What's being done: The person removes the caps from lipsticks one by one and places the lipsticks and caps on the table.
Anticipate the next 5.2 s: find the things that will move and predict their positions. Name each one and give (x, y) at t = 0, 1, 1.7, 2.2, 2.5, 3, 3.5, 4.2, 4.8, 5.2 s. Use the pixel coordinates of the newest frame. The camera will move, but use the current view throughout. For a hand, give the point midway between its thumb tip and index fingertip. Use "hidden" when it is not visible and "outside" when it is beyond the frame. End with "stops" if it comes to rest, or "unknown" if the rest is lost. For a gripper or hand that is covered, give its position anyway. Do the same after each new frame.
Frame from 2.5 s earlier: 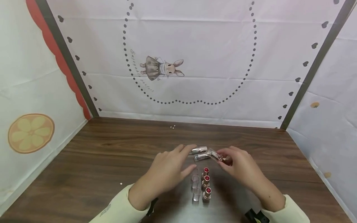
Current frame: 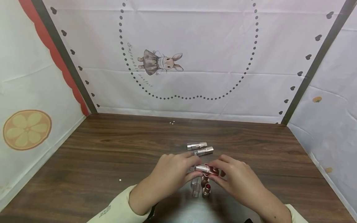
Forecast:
rose-gold lipstick tube: (207, 169) (213, 163) (211, 158) (210, 161) (209, 161) (207, 160) stops
clear lipstick cap: (197, 168) (193, 161) (184, 158) (189, 159) (193, 160) (195, 160) stops
left hand: (194, 169) (187, 161) (182, 160) (184, 162) (186, 163) (188, 163) (187, 163) (185, 163) (184, 163) (182, 162)
right hand: (201, 173) (207, 167) (204, 160) (203, 164) (202, 165) (200, 165) (201, 160) (200, 151) stops

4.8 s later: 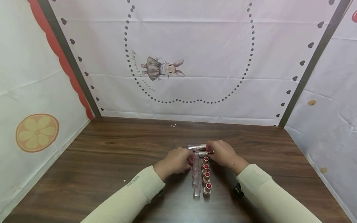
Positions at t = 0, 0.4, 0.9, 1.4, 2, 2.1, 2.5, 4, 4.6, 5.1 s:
rose-gold lipstick tube: (205, 154) (207, 152) (211, 149) (210, 159) (209, 167) (209, 168) (207, 172) stops
clear lipstick cap: (200, 154) (200, 152) (205, 147) (203, 157) (202, 166) (202, 167) (200, 171) stops
left hand: (186, 163) (183, 162) (183, 163) (182, 153) (198, 165) (198, 168) (196, 172) stops
right hand: (201, 153) (201, 152) (206, 150) (206, 160) (203, 169) (203, 171) (202, 173) stops

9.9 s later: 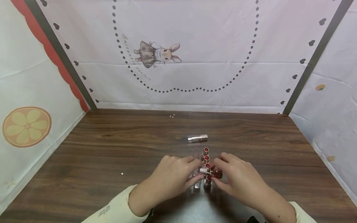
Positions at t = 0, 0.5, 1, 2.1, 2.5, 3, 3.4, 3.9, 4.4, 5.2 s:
rose-gold lipstick tube: (211, 172) (212, 173) (214, 175) (214, 188) (214, 193) (212, 197) stops
clear lipstick cap: (196, 172) (196, 173) (196, 174) (193, 183) (191, 187) (191, 188) (195, 189) (197, 193) stops
left hand: (195, 170) (196, 170) (194, 170) (189, 179) (190, 184) (189, 185) (190, 189) (191, 193) stops
right hand: (205, 174) (206, 175) (206, 176) (207, 190) (206, 194) (208, 196) (207, 195) (205, 196) (208, 159) (195, 140)

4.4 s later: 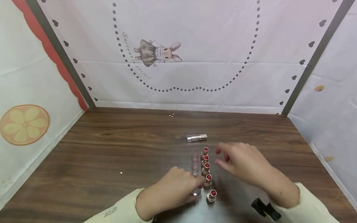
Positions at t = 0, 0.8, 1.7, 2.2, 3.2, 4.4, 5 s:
rose-gold lipstick tube: (199, 138) (198, 138) (199, 138) (202, 134) (203, 155) (204, 160) (204, 160)
clear lipstick cap: (192, 139) (192, 139) (192, 138) (193, 133) (196, 154) (196, 160) (195, 160)
left hand: (191, 192) (190, 193) (194, 191) (196, 179) (191, 153) (193, 159) (193, 160)
right hand: (208, 159) (195, 140) (196, 139) (197, 137) (197, 157) (197, 163) (197, 162)

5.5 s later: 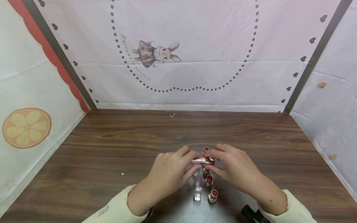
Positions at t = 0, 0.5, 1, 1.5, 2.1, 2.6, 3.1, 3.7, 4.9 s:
rose-gold lipstick tube: (204, 160) (205, 159) (206, 159) (206, 159) (209, 155) (207, 152) (213, 145) (210, 143) (206, 143)
clear lipstick cap: (195, 160) (193, 160) (193, 160) (193, 160) (193, 156) (191, 152) (190, 147) (186, 142) (195, 145)
left hand: (193, 161) (192, 160) (192, 160) (192, 160) (189, 155) (188, 151) (188, 146) (184, 143) (187, 145)
right hand: (197, 162) (199, 161) (200, 161) (201, 161) (202, 158) (201, 155) (206, 149) (203, 147) (200, 147)

